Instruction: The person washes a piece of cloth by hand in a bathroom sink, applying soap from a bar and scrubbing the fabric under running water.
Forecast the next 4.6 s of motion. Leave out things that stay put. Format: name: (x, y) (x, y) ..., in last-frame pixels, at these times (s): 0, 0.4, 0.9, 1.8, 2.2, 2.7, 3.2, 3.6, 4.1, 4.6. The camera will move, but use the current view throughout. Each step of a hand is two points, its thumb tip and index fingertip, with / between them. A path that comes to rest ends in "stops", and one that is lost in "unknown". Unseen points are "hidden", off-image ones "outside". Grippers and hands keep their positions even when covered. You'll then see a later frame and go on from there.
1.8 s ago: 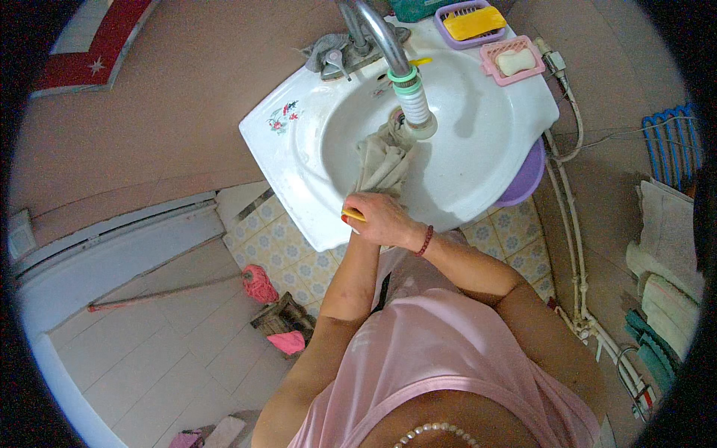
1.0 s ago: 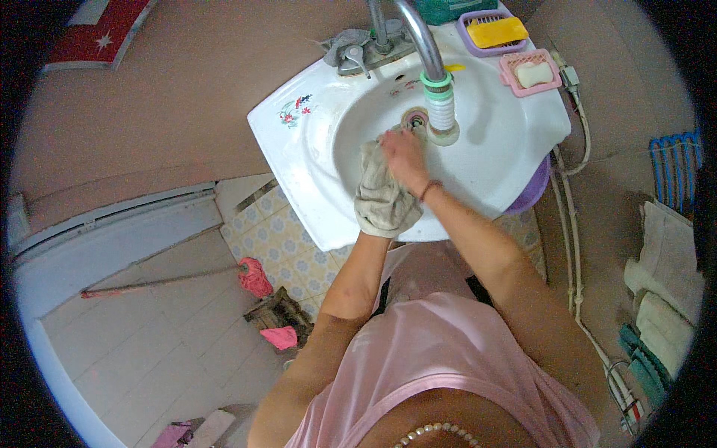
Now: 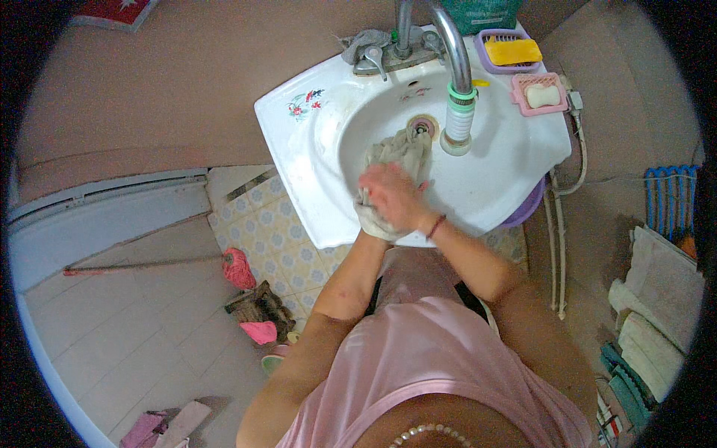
beige cloth: (392, 174) (392, 172) (394, 181) (385, 197) (383, 195) (401, 170) (392, 202) (392, 192) (391, 174) (405, 180)
small yellow soap bar: hidden hidden (423, 178) hidden hidden hidden hidden hidden (405, 224) hidden
left hand: (392, 190)/(386, 158) (428, 187)/(414, 157) (405, 165)/(410, 147) unknown
right hand: (378, 183)/(374, 176) (389, 172)/(385, 165) (411, 180)/(411, 169) (397, 156)/(391, 146) (391, 169)/(388, 154) (373, 192)/(369, 186) (405, 156)/(405, 157) (429, 160)/(434, 153) (394, 229)/(402, 226) (381, 180)/(377, 172)

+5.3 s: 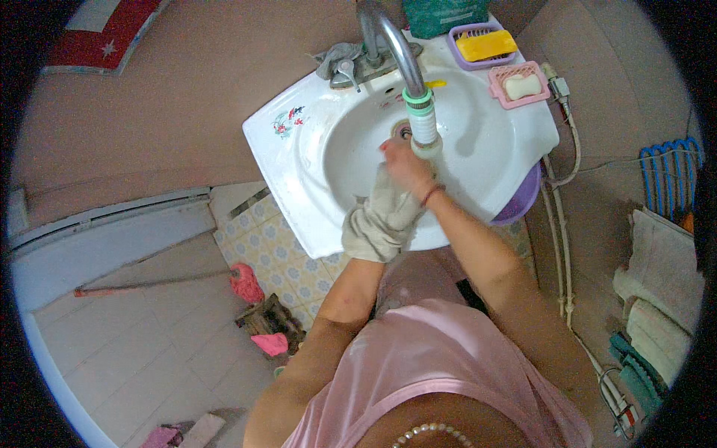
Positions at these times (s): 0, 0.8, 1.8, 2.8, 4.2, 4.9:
beige cloth: (383, 215) (382, 215) (365, 209) (355, 194) (377, 220) (375, 214)
left hand: (403, 205)/(398, 184) (403, 203)/(399, 185) (377, 170)/(387, 169) (360, 160)/(381, 157) (365, 181)/(389, 172) (376, 181)/(388, 172)
right hand: (375, 161)/(375, 150) (385, 163)/(379, 169) (378, 185)/(377, 181) (361, 263)/(363, 258) (384, 165)/(382, 151) (375, 190)/(373, 179)

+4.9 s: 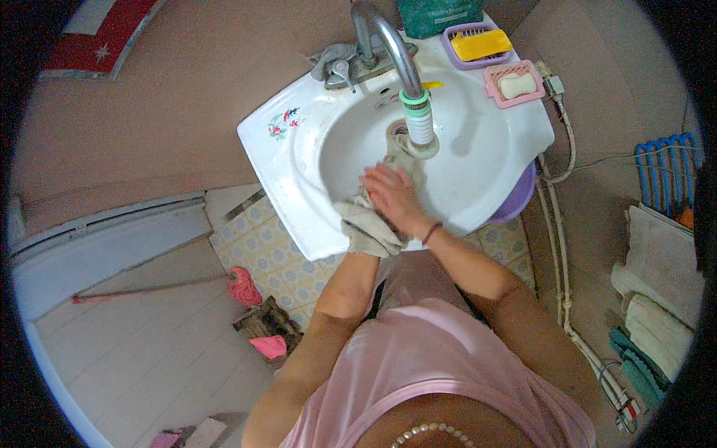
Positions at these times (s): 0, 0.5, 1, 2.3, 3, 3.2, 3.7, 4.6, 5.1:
beige cloth: (375, 213) (384, 206) (385, 209) (377, 207) (392, 214) (377, 211) (379, 210) (384, 207) (375, 206)
small yellow soap bar: hidden (436, 174) (430, 184) (391, 209) hidden hidden hidden (406, 189) (393, 218)
left hand: (376, 179)/(389, 170) (395, 188)/(396, 176) unknown
right hand: (375, 189)/(374, 178) (423, 159)/(424, 159) (415, 189)/(422, 178) (372, 211)/(372, 203) (395, 153)/(393, 147) (372, 201)/(369, 189) (381, 185)/(373, 169) (390, 193)/(394, 185) (381, 232)/(389, 233)

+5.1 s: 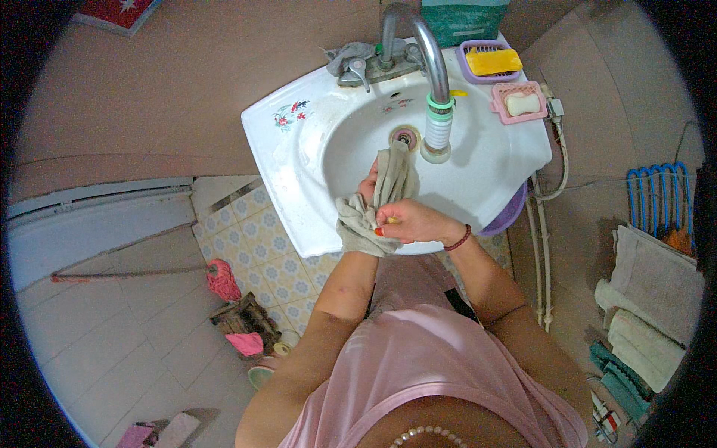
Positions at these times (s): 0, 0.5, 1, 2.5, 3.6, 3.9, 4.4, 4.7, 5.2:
beige cloth: (375, 207) (368, 220) (376, 220) (376, 214) (368, 224) (366, 223) (369, 221) (379, 219) (373, 221)
small yellow soap bar: (392, 221) (371, 218) hidden (416, 168) hidden hidden hidden hidden hidden
right hand: (380, 233)/(387, 235) (360, 211)/(366, 207) (389, 162)/(386, 156) (401, 173)/(396, 162) (377, 201)/(373, 192) (376, 189)/(373, 184) (373, 198)/(374, 194) (397, 152)/(395, 152) (382, 194)/(379, 182)

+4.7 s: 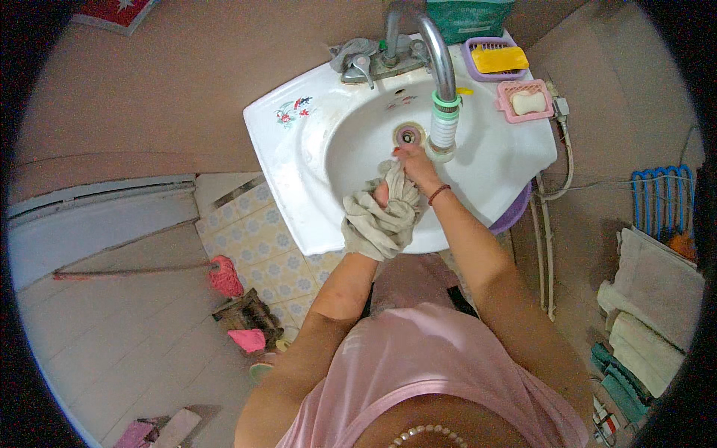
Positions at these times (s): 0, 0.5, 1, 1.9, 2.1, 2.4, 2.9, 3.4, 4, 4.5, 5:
beige cloth: (381, 217) (374, 220) (380, 194) (380, 217) (378, 221) (383, 206) (370, 217) (372, 218) (375, 218) (364, 217) (367, 220)
left hand: (377, 179)/(393, 180) (389, 190)/(391, 188) (382, 187)/(385, 183) (382, 188)/(385, 182) (379, 190)/(383, 184) (380, 190)/(384, 183) (376, 193)/(381, 185) (375, 191)/(380, 181) (375, 191)/(381, 179) (373, 187)/(380, 174) (398, 204)/(386, 175)
right hand: (398, 150)/(396, 150) (384, 193)/(380, 181) (372, 259)/(365, 254) (382, 151)/(385, 154) (355, 212)/(355, 208) (356, 201)/(360, 205) (373, 190)/(371, 182) (383, 169)/(380, 154) (396, 161)/(392, 151) (373, 187)/(367, 173) (370, 176)/(362, 170)

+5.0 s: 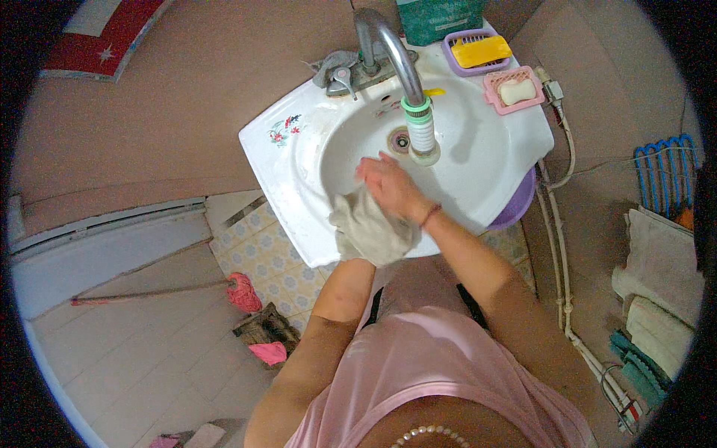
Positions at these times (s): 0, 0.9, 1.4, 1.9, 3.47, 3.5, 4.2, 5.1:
beige cloth: (370, 226) (380, 216) (377, 205) (372, 219) (384, 182) (384, 181) (418, 185) (406, 176)
small yellow soap bar: hidden hidden hidden hidden (445, 181) (442, 184) (470, 194) hidden
left hand: (399, 209)/(384, 180) (411, 189)/(402, 162) (416, 187)/(408, 163) (411, 190)/(403, 166) (408, 177)/(402, 156) (407, 176)/(402, 156) (381, 208)/(385, 197) (367, 152)/(392, 152)
right hand: (370, 183)/(361, 177) (382, 166)/(371, 158) (401, 169)/(399, 151) (381, 176)/(373, 158) (441, 159)/(433, 160) (438, 161)/(426, 164) (456, 171)/(438, 162) (381, 186)/(378, 170)

